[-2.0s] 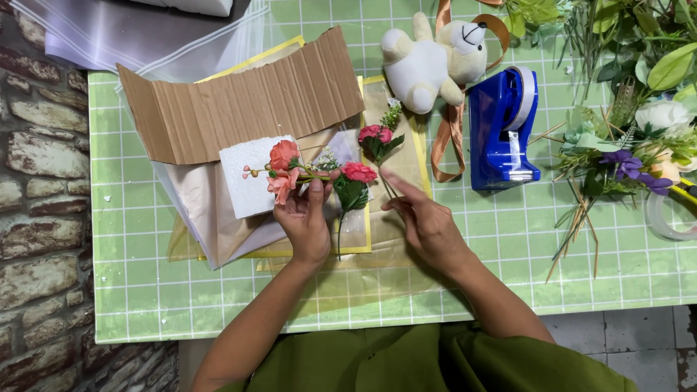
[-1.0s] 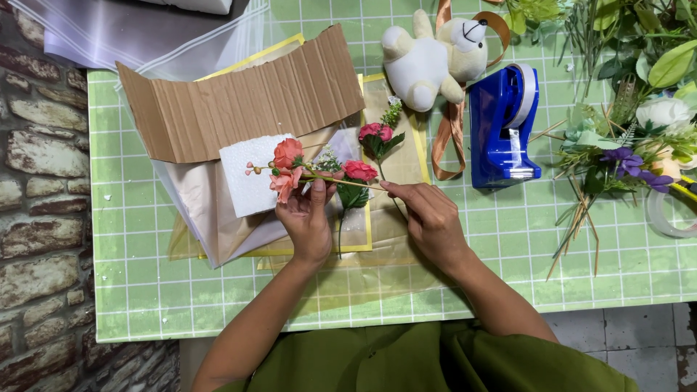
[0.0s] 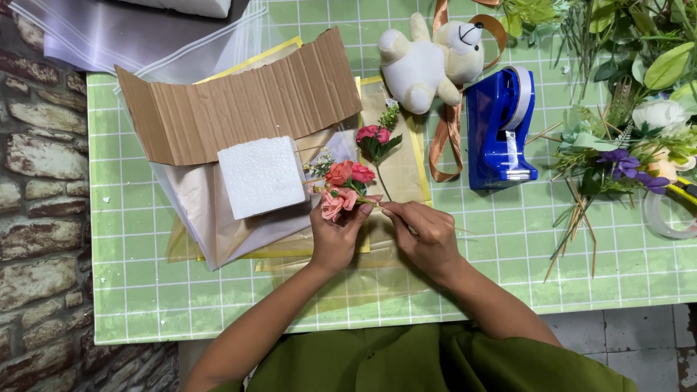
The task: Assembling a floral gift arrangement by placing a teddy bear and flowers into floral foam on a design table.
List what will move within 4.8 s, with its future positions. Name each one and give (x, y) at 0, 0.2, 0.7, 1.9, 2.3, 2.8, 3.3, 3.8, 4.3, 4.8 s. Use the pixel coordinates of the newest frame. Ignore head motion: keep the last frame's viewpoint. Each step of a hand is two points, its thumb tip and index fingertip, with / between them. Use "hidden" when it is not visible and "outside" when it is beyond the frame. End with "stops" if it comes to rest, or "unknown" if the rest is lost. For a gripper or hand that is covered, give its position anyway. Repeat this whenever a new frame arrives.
coral flower sprig: (339, 194) (342, 195) (345, 194) (328, 231) (314, 217) (300, 168) (426, 190) (419, 180) (416, 172) hidden
left hand: (369, 203)/(363, 200) (370, 208)/(358, 204) (377, 205)/(365, 202) (384, 209)/(382, 206) (372, 209)/(376, 204) (363, 202)/(325, 174) (372, 210)/(390, 199) (355, 197)/(374, 194) (262, 174)/(242, 151) (277, 177)/(246, 141)
right hand: (386, 208)/(380, 211) (385, 210)/(379, 213) (383, 207)/(377, 209) (387, 206)/(375, 210) (384, 205)/(373, 210) (384, 210)/(379, 218) (393, 200)/(436, 149) (384, 197)/(388, 189) (380, 184)/(381, 181) (350, 160)/(343, 165)

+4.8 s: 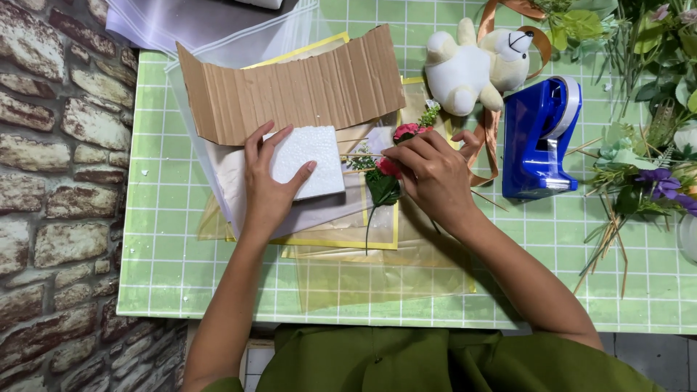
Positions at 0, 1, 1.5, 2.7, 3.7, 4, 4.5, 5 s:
right hand: (394, 153)/(387, 157) (390, 155)/(383, 157) (379, 163)/(379, 163) (387, 155)/(385, 160) (374, 152)/(375, 161) (368, 155)/(370, 162) (352, 159)/(355, 160) (346, 161)/(352, 161)

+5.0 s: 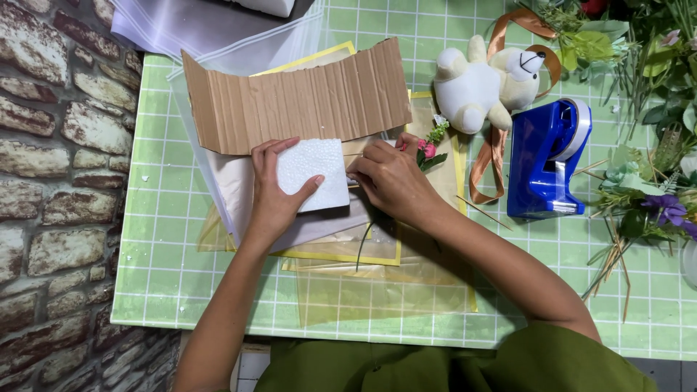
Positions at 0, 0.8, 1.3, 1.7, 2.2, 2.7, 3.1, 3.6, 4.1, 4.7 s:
coral flower sprig: hidden (415, 144) (414, 147) (414, 151) (372, 186) stops
pink flower stem with leaves: (376, 210) (376, 210) (376, 210) (376, 210) (376, 210) (377, 208) (421, 184) (463, 148) (450, 138) (443, 133)
right hand: (353, 175)/(359, 176) (365, 175)/(368, 178) (357, 175)/(360, 180) (359, 184)/(361, 172) (386, 224)/(386, 227) (385, 225)/(386, 236) (442, 175)/(440, 183) (400, 152)/(391, 154) (390, 167)/(393, 166) (382, 160)/(385, 165)

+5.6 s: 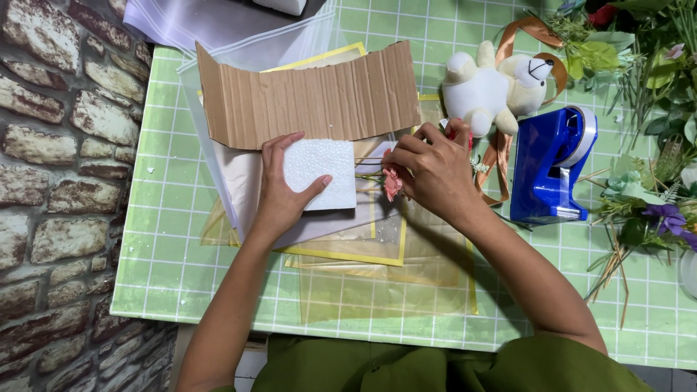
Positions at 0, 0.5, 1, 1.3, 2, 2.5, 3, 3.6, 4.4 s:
pink flower stem with leaves: (460, 134) (459, 133) (456, 131) (451, 130) (447, 130) (429, 129) (443, 134) hidden hidden
right hand: (393, 160)/(395, 165) (392, 160)/(393, 166) (389, 157)/(390, 165) (385, 157)/(385, 162) (378, 163)/(377, 161) (362, 163)/(361, 164) (379, 167)/(381, 164) (393, 159)/(391, 163) (378, 164)/(375, 165)

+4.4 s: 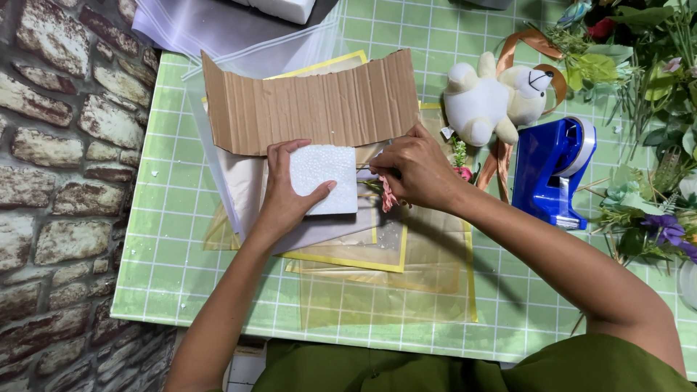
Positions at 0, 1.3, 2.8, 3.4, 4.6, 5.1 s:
right hand: (379, 170)/(376, 172) (367, 175)/(372, 170) (377, 165)/(380, 176) (369, 167)/(373, 184) (424, 148)/(396, 127) (447, 203)/(450, 160)

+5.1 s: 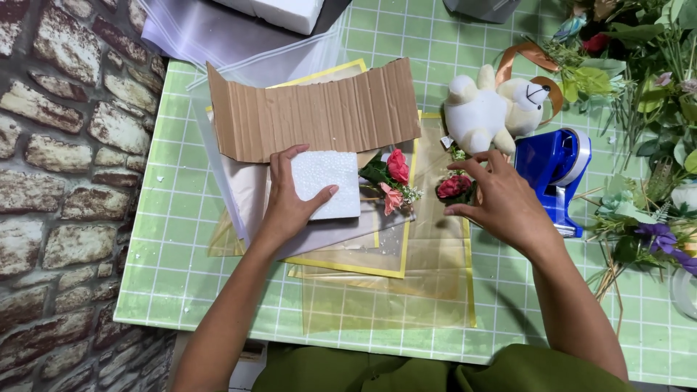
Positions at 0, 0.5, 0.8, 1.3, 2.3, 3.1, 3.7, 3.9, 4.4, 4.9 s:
pink flower stem with leaves: (454, 187) (460, 177) (459, 193) (461, 196) (479, 206) (479, 206) (475, 195) (473, 191) (474, 212) (475, 211)
right hand: (448, 212)/(451, 170) (461, 168)/(477, 166) (455, 173)/(474, 168) (392, 227)/(389, 224) (392, 196)/(393, 197) (394, 205)/(397, 198) (403, 191)/(402, 187) (404, 194)/(405, 191) (401, 202)/(392, 198) (396, 198)/(392, 196)

